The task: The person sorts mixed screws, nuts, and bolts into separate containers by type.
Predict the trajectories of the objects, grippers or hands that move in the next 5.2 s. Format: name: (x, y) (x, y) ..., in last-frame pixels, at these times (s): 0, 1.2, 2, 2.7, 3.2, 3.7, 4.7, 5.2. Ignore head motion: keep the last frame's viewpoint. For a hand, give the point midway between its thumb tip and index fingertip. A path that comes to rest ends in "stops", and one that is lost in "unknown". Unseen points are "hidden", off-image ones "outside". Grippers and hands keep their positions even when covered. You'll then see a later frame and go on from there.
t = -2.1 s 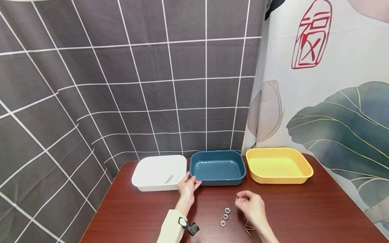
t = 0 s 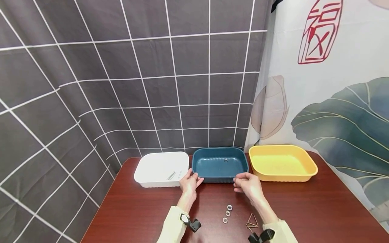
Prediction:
right hand: (238, 180) (237, 207) (234, 208) (231, 209) (234, 210) (235, 209) (241, 173) (240, 165)

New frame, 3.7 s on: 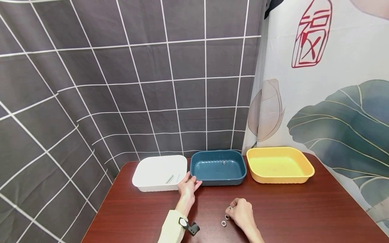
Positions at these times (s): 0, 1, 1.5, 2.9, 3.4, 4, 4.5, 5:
right hand: (234, 211) (239, 175) (238, 167) (238, 186) (235, 202) (232, 215) (229, 217) (228, 219)

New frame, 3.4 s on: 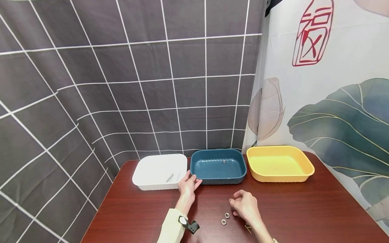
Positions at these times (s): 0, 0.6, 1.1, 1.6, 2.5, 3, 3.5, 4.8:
silver hex nut: (227, 215) (227, 215) (227, 215) (227, 214) (228, 212) hidden hidden (216, 169)
right hand: (235, 201) (232, 213) (229, 215) (228, 217) (231, 215) (235, 184) (234, 167) (233, 170)

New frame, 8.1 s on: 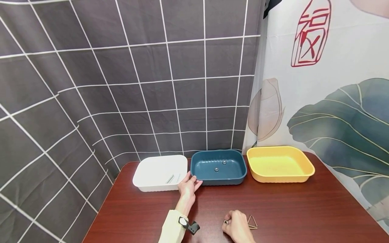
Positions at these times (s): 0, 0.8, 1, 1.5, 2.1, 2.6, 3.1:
silver hex nut: (226, 221) (224, 190) (224, 184) (222, 168) (211, 161) stops
right hand: (229, 225) (233, 175) (232, 171) (231, 164) (243, 164) (273, 165) (303, 168)

